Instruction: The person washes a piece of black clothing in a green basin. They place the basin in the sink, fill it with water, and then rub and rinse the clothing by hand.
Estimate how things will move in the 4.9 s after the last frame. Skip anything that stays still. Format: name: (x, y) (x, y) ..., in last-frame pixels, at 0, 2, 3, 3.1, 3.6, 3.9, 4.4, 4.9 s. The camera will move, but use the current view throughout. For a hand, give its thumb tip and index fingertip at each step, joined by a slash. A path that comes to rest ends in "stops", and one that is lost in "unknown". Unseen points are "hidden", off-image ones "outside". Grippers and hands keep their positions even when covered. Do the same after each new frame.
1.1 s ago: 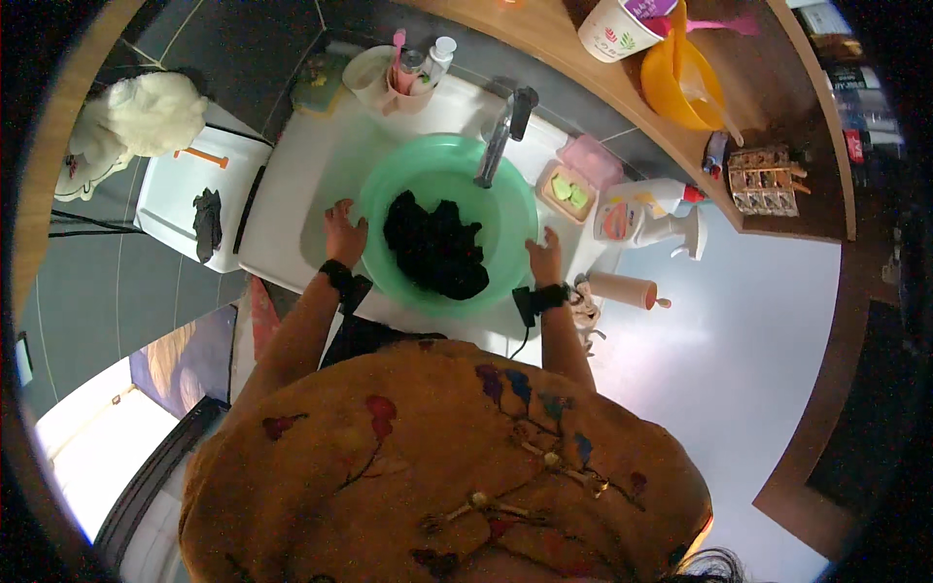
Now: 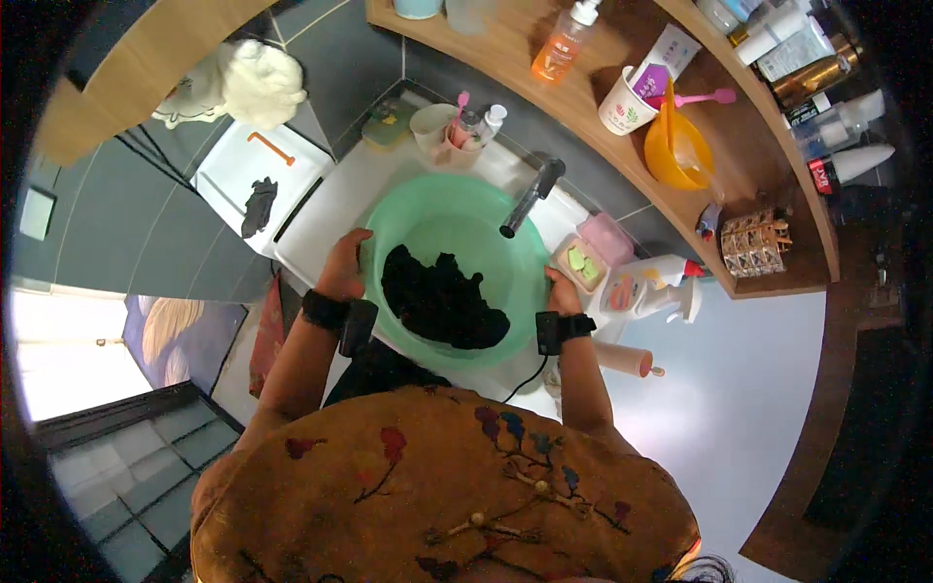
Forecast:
green plastic basin with black clothing: (455, 271) (318, 361) (284, 363) (288, 353) (328, 326) (330, 327) (310, 336) (312, 332)
left hand: (370, 233)/(376, 235) (251, 383)/(246, 364) (209, 399)/(223, 397) (214, 394)/(223, 391) (233, 371)/(232, 364) (240, 375)/(236, 367) (242, 352)/(236, 342) (248, 373)/(241, 358)
right hand: (545, 263)/(535, 262) (408, 326)/(405, 320) (329, 320)/(338, 309) (336, 315)/(344, 304) (394, 291)/(402, 277) (397, 289)/(402, 274) (614, 299)/(642, 315) (657, 286)/(669, 297)

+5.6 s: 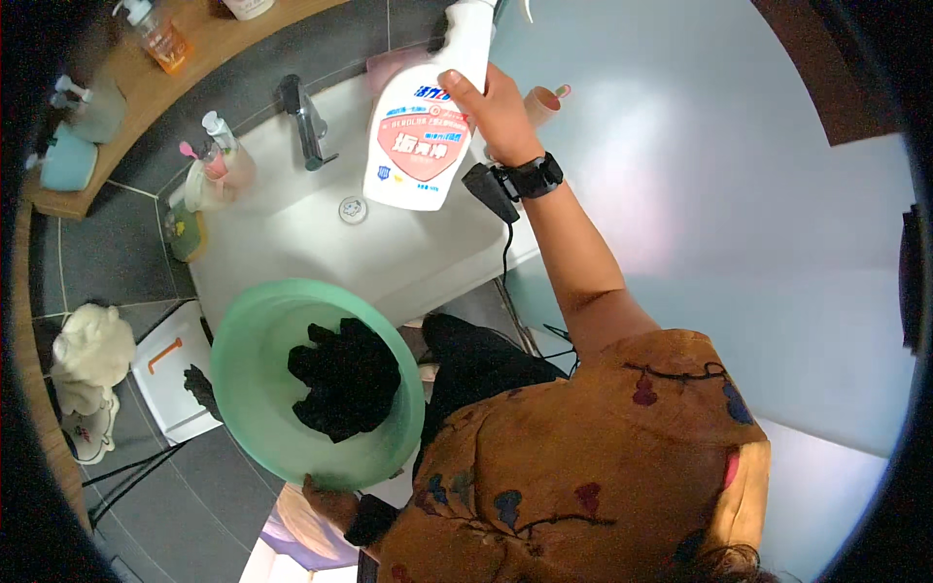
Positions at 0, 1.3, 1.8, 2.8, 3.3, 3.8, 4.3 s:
green plastic basin with black clothing: (316, 383) (309, 384) (313, 391) (314, 379) (313, 373) (321, 412) (371, 510)
white spray bottle with pink label: (427, 121) (440, 116) (458, 77) (483, 71) stops
left hand: (326, 471)/(307, 468) (299, 473)/(306, 458) (320, 476)/(314, 469) (302, 470)/(306, 453) (307, 459)/(306, 446) (335, 500)/(334, 492) (417, 556)/(408, 549)
right hand: (449, 71)/(448, 73) (451, 74)/(454, 64) (453, 80)/(485, 66) (460, 135)/(470, 122) (294, 268)/(299, 264) (290, 291)/(292, 296) (301, 440)/(303, 442)

